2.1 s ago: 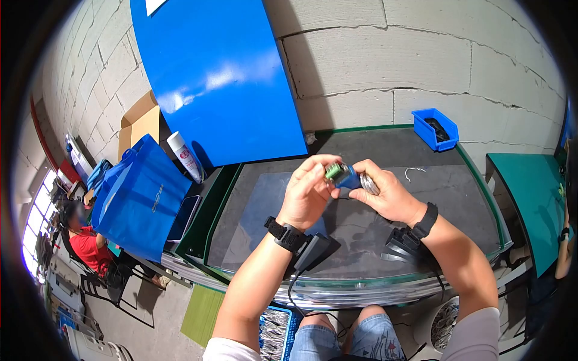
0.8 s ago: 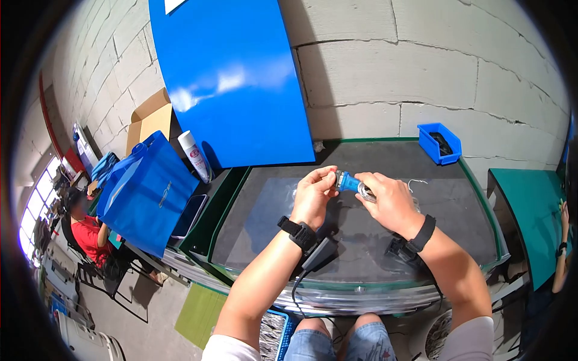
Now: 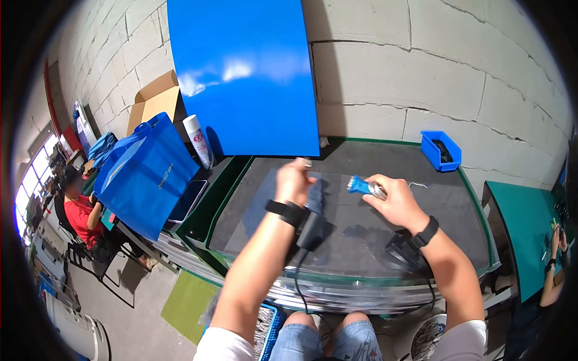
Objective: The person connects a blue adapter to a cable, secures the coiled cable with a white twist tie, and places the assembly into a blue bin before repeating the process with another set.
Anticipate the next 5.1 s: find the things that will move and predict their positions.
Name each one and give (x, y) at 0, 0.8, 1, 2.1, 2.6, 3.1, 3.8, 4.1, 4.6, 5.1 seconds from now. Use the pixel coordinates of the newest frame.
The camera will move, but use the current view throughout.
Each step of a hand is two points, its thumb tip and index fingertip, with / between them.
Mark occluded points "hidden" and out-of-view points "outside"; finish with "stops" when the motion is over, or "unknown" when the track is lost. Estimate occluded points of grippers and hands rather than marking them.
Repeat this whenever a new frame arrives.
small red and green terminal adapter: (307, 163) (349, 182) (350, 183) (349, 177) (345, 173) (344, 171) (343, 168) (341, 166) (331, 155) (324, 154)
silver cable with blue connector: (375, 190) (383, 188) (383, 189) (382, 189) (382, 187) (381, 187) (377, 188) (380, 187) (387, 194) (378, 204)
left hand: (304, 157)/(308, 163) (350, 178)/(353, 170) (351, 181)/(353, 171) (348, 178)/(350, 163) (347, 179)/(347, 162) (348, 175)/(345, 160) (356, 177)/(354, 157) (355, 182)/(356, 155) (352, 179)/(352, 151) (347, 169)/(342, 164)
right hand: (368, 197)/(367, 184) (367, 196)/(364, 180) (366, 196)/(364, 181) (366, 195)/(367, 178) (370, 192)/(370, 172) (368, 191)/(369, 171) (365, 192)/(367, 171) (364, 193)/(366, 171) (369, 187)/(365, 179) (363, 195)/(361, 192)

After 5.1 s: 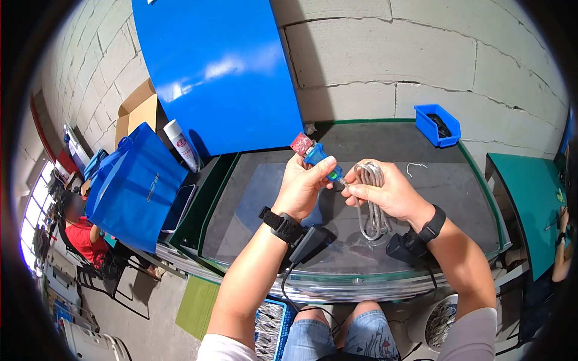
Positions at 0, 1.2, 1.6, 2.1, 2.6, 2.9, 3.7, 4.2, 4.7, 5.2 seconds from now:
small red and green terminal adapter: (302, 143) (313, 127) (335, 116) (328, 121) (284, 109) (250, 127) (256, 115) (294, 108) (335, 112) (253, 124)
silver cable with blue connector: (370, 194) (371, 188) (374, 185) (359, 180) (363, 175) (356, 175) (356, 190) (359, 189) (354, 182) (340, 179)
left hand: (330, 157)/(324, 152) (342, 164)/(347, 160) (351, 177)/(359, 177) (354, 177)/(362, 173) (319, 147)/(334, 151) (286, 143)/(301, 144) (298, 141)/(313, 144) (318, 146)/(329, 155) (361, 187)/(351, 178) (302, 142)/(313, 135)
right hand: (352, 185)/(350, 181) (355, 173)/(355, 169) (350, 171)/(367, 170) (342, 183)/(361, 168) (375, 147)/(370, 154) (388, 135)/(383, 144) (368, 188)/(366, 176) (368, 195)/(363, 185) (351, 189)/(357, 185) (377, 152)/(374, 150)

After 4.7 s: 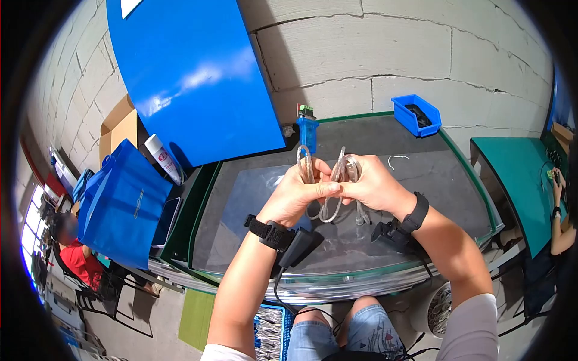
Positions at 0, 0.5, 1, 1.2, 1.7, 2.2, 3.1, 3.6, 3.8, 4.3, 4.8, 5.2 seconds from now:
small red and green terminal adapter: (306, 112) (227, 133) (283, 114) (321, 115) (256, 124) (262, 125) (305, 113) (253, 133) (247, 132) (284, 113) (301, 117) (322, 116)
silver cable with blue connector: (332, 180) (317, 179) (324, 179) (325, 175) (312, 181) (320, 182) (317, 182) (292, 169) (292, 167) (308, 178) (315, 182) (319, 185)
left hand: (339, 184)/(328, 176) (276, 146)/(287, 138) (316, 161)/(328, 168) (327, 171)/(337, 165) (282, 148)/(303, 152) (287, 147)/(300, 153) (327, 174)/(333, 163) (282, 151)/(293, 143) (281, 151)/(293, 142) (316, 165)/(327, 165) (330, 173)/(332, 172) (335, 178)/(341, 181)
right hand: (329, 187)/(336, 183) (353, 148)/(350, 146) (346, 153)/(343, 150) (335, 168)/(337, 167) (364, 129)/(364, 137) (355, 150)/(349, 140) (333, 170)/(336, 165) (334, 171)/(330, 177) (333, 175)/(326, 179) (339, 160)/(335, 154) (343, 159)/(337, 148) (339, 163)/(336, 149)

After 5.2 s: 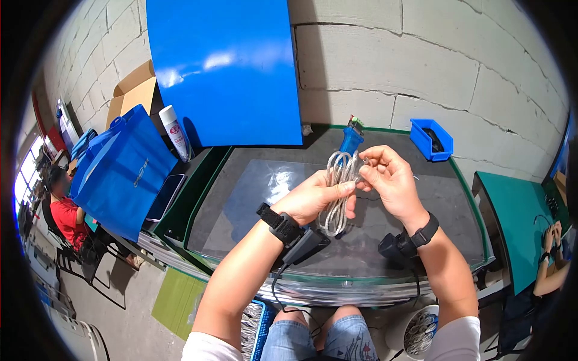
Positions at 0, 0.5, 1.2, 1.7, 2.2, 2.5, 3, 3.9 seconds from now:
small red and green terminal adapter: (356, 123) (380, 128) (390, 121) hidden hidden hidden hidden (355, 119)
silver cable with blue connector: (340, 188) (352, 196) (359, 183) (333, 172) (333, 174) (336, 180) (335, 179) (338, 175)
white twist tie: (416, 178) (416, 178) (416, 178) (416, 178) (390, 181) (354, 141) (276, 189) (294, 195)
left hand: (358, 184)/(362, 188) (367, 204)/(368, 208) (364, 184)/(369, 197) (331, 157)/(340, 177) (333, 160)/(342, 180) (340, 169)/(345, 185) (332, 155)/(344, 180) (328, 152)/(343, 188)
right hand: (362, 170)/(361, 156) (353, 187)/(340, 168) (365, 167)/(357, 151) (408, 170)/(404, 163) (401, 179)/(407, 177) (385, 142)/(392, 145) (345, 179)/(340, 171) (350, 178)/(340, 165)

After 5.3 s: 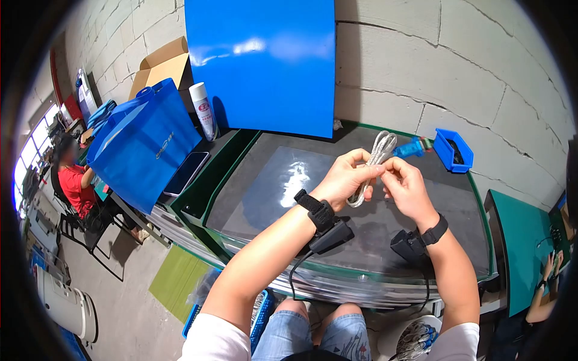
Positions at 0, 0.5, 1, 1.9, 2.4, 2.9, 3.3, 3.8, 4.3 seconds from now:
small red and green terminal adapter: (426, 144) (416, 152) (414, 162) (422, 152) (426, 147) (440, 138) (417, 146) (453, 156) (428, 134)
left hand: (380, 165)/(375, 168) (371, 157)/(368, 166) (377, 160)/(377, 170) (369, 153)/(370, 162) (380, 166)/(380, 164) (372, 153)/(381, 156) (376, 157)/(385, 159) (390, 172)/(397, 158) (375, 151)/(387, 145)
right hand: (381, 173)/(379, 171) (379, 176)/(382, 168) (384, 173)/(387, 171) (383, 174)/(384, 166) (386, 172)/(386, 178) (387, 168)/(389, 162) (389, 168)/(390, 165) (393, 169)/(386, 164) (373, 180)/(376, 162)

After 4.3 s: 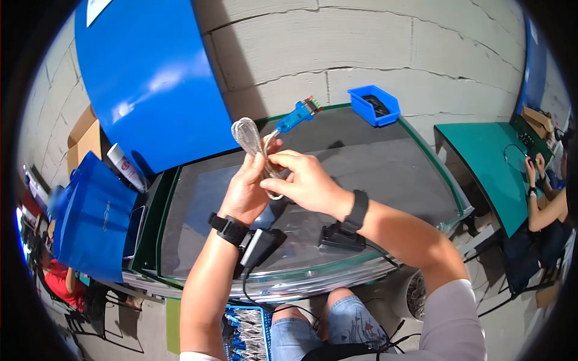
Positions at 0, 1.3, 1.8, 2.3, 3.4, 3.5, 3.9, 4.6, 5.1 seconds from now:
silver cable with blue connector: (259, 157) (442, 288) hidden hidden hidden hidden hidden hidden hidden
silver cable with blue connector: hidden hidden hidden hidden (166, 336) (163, 331) (207, 273) (241, 182) (300, 146)
left hand: (255, 150)/(273, 136) (266, 215)/(274, 205) (187, 325)/(188, 323) outside (177, 339)/(167, 337) (178, 336)/(163, 334) (227, 289)/(201, 275) (250, 169)/(233, 170) (306, 182)/(301, 163)
right hand: (268, 179)/(266, 160) (449, 294)/(450, 297) (412, 293)/(413, 296) (292, 333)/(292, 330) (267, 344)/(255, 338) (275, 344)/(259, 336) (290, 281)/(284, 231) (269, 239)/(264, 198) (277, 143)/(288, 120)

